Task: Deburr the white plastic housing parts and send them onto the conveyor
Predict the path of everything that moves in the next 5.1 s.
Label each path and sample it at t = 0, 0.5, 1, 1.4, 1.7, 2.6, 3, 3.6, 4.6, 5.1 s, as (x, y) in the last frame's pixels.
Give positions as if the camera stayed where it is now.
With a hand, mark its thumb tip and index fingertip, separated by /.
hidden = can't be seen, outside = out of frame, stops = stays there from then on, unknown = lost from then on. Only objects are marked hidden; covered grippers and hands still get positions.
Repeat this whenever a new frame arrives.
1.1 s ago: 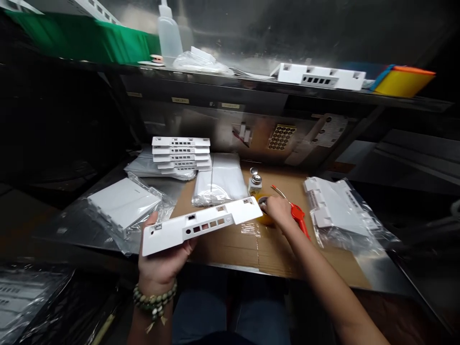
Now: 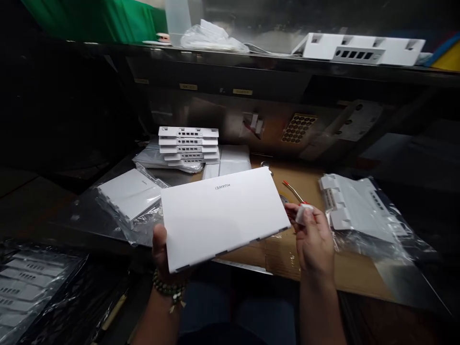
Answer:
white plastic housing: (224, 217) (243, 236) (242, 231) (259, 235) (267, 233) (211, 208) (224, 207) (230, 215) (214, 218) (208, 219)
small white sponge block: (304, 214) (308, 226) (316, 226) (318, 227) (321, 227) (272, 171) (270, 176) (218, 258) (217, 259) (285, 231)
left hand: (160, 221)/(189, 202) (171, 224)/(208, 213) (215, 230)/(212, 211) (238, 242)/(239, 231) (234, 250)/(242, 234) (185, 210)/(193, 196) (203, 208)/(214, 193) (222, 219)/(218, 189) unknown
right hand: (306, 208)/(299, 206) (309, 224)/(296, 222) (321, 227)/(316, 223) (323, 225)/(311, 228) (326, 225)/(314, 234) (272, 171)/(269, 172) (267, 176)/(267, 171) (224, 259)/(219, 254) (224, 258)/(220, 255) (288, 231)/(286, 229)

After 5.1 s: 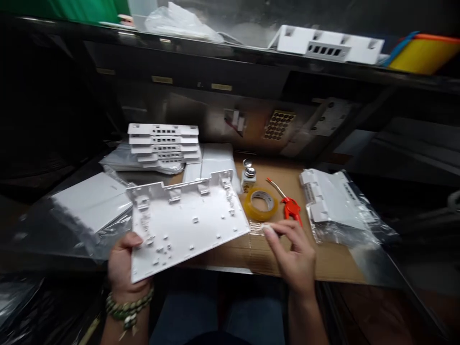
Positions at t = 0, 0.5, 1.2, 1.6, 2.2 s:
white plastic housing: (187, 223) (189, 227) (209, 254) (215, 250) (230, 250)
small white sponge block: (267, 229) (256, 236) (268, 205) (274, 203) (269, 205)
left hand: (146, 237)/(155, 199) (150, 240)/(148, 202) (163, 269)/(181, 214) (170, 266)/(193, 212) (216, 272)/(203, 214)
right hand: (270, 229)/(268, 227) (258, 237)/(254, 234) (272, 204)/(269, 201) (280, 204)/(277, 201) (270, 210)/(272, 206)

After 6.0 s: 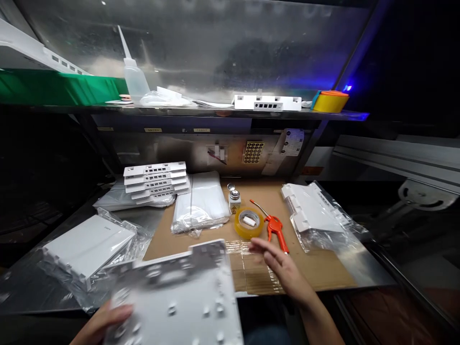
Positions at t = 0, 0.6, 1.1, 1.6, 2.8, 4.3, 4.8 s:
white plastic housing: (176, 299) (287, 246) (289, 249) (269, 239) (247, 225) (272, 239) (327, 202)
clear plastic bag: hidden (204, 198) (205, 198) (203, 202) (199, 206) (278, 238) (329, 215)
left hand: (142, 298)/(156, 287) (210, 216)/(209, 215) (206, 214)/(206, 210) (207, 208)/(202, 205) (202, 199)/(217, 189) (303, 313)/(358, 272) (311, 196)/(308, 197)
right hand: (264, 251)/(253, 243) (324, 255)/(310, 249) (322, 256)/(310, 251) (296, 247)/(288, 240) (253, 252)/(254, 243) (320, 271)/(314, 243) (342, 220)/(329, 210)

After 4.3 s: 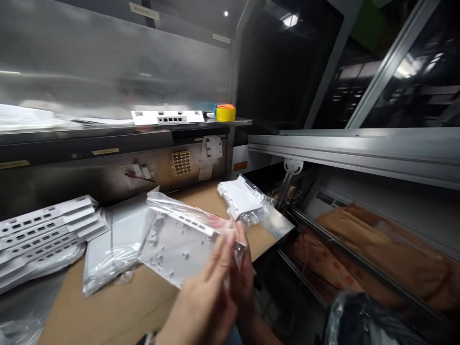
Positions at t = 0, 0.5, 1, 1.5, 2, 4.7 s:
white plastic housing: (187, 244) (241, 191) (240, 195) (247, 199) (261, 213) hidden
clear plastic bag: (190, 241) (245, 200) (245, 205) (250, 210) (262, 220) hidden
stack of bagged white housings: (243, 197) (243, 197) (245, 208) (247, 205) (258, 207) outside
left hand: (219, 293)/(235, 240) (229, 191)/(229, 191) (234, 191)/(233, 192) (244, 204)/(228, 194) (254, 226)/(247, 206) unknown
right hand: (228, 250)/(228, 229) (253, 201)/(245, 196) unknown

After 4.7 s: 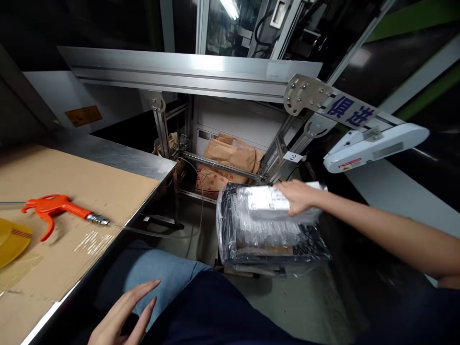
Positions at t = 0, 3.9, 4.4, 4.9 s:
right hand: (287, 214)/(272, 189) outside outside outside

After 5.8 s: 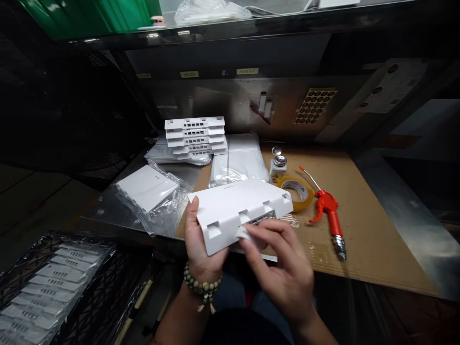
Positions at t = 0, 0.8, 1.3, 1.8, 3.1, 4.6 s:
white plastic housing: (239, 211) (233, 202) (246, 228) (250, 230) (275, 228) (227, 200)
small white sponge block: (244, 234) (315, 226) (311, 216) (320, 219) (368, 242) (325, 222)
left hand: (197, 200)/(216, 187) (175, 199)/(205, 183) (174, 221)/(214, 201) (187, 227)/(216, 208) (220, 199)/(245, 197) (195, 215)/(202, 178)
right hand: (248, 242)/(246, 227) (309, 230)/(309, 224) (311, 217)/(304, 212) (321, 222)/(313, 217) (371, 245)/(355, 231) (325, 227)/(325, 223)

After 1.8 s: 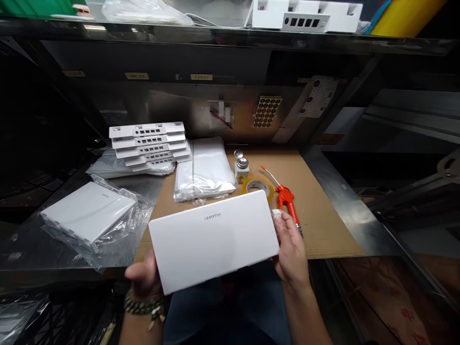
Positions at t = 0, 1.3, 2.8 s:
white plastic housing: (214, 240) (237, 232) (189, 211)
small white sponge block: (277, 215) (309, 230) (278, 218)
left hand: (137, 254)/(176, 223) (180, 212)/(209, 205) (150, 237)/(159, 192)
right hand: (277, 217)/(272, 214) (311, 232)/(300, 222) (279, 222)/(278, 218)

